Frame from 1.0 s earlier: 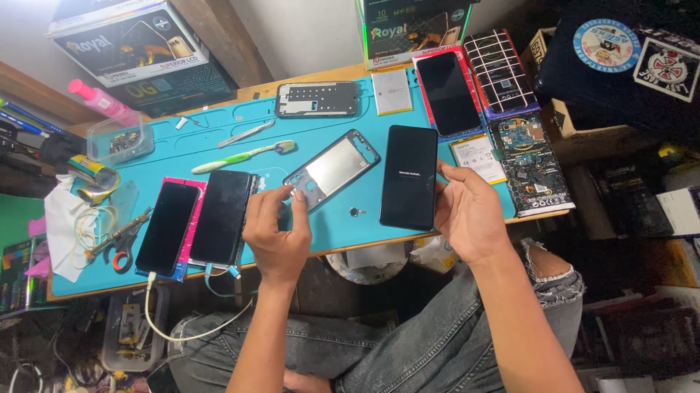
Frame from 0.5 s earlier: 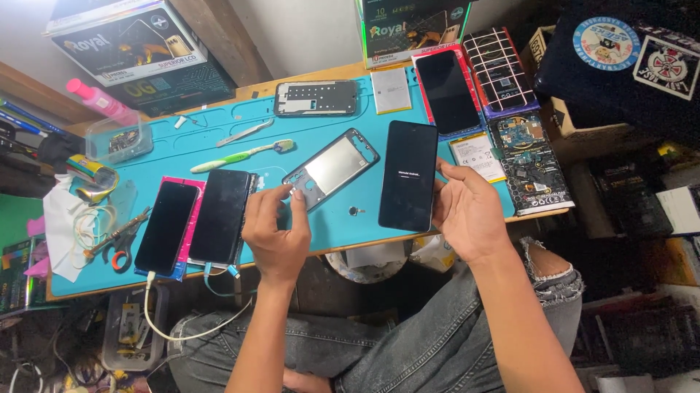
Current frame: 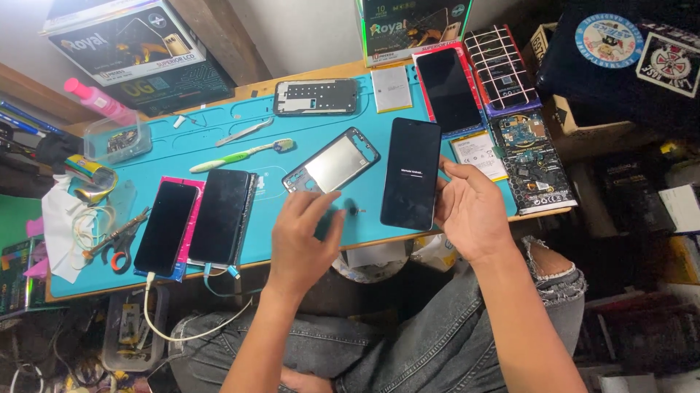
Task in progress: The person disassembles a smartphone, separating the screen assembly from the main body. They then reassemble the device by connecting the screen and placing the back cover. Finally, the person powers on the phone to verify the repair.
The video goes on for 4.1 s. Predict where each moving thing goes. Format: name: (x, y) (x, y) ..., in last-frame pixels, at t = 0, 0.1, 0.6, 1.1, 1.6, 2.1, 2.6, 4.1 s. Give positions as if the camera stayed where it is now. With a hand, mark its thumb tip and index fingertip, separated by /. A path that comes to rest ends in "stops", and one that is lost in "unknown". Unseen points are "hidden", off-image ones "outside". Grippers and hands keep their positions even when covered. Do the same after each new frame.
smartphone with lit screen and open back: (411, 174) (413, 173) (412, 172) (447, 179) (466, 176) (438, 175) (409, 178) (414, 182)
left hand: (340, 210)/(341, 196) (350, 215)/(352, 203) (350, 212)/(352, 210) (305, 177)/(309, 171) (302, 186)/(296, 179) (301, 185)/(300, 182) (301, 185)/(302, 185) (320, 198)/(299, 172)
right hand: (449, 165)/(430, 156) (452, 163)/(432, 154) (448, 162)/(427, 151) (473, 149)/(421, 155) (505, 145)/(412, 144) (447, 160)/(422, 152) (444, 157)/(418, 160) (448, 166)/(434, 162)

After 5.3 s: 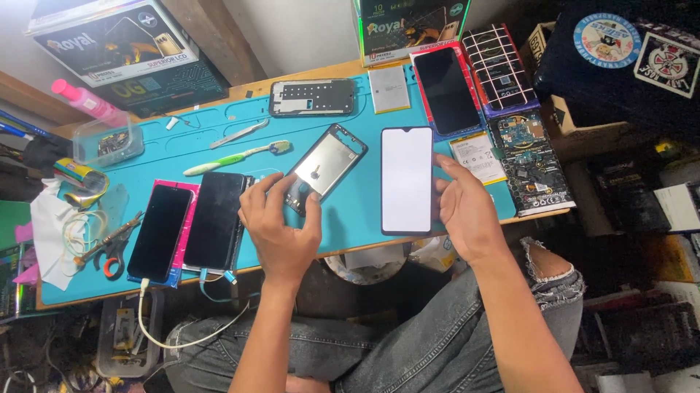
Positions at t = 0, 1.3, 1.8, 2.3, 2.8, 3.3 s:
smartphone with lit screen and open back: (406, 181) (405, 181) (409, 180) (408, 176) (472, 146) (527, 131)
phone back housing with silver plate: (325, 169) (327, 170) (324, 168) (312, 164) (347, 143) (347, 143)
left hand: (311, 195)/(297, 179) (313, 194)/(298, 182) (312, 194)/(298, 181) (309, 194)/(295, 181) (394, 30)/(389, 0) (385, 66)/(386, 36)
right hand: (439, 155)/(423, 145) (440, 155)/(421, 150) (422, 166)/(422, 153) (424, 157)/(421, 147) (525, 142)/(501, 127) (593, 138)/(549, 122)

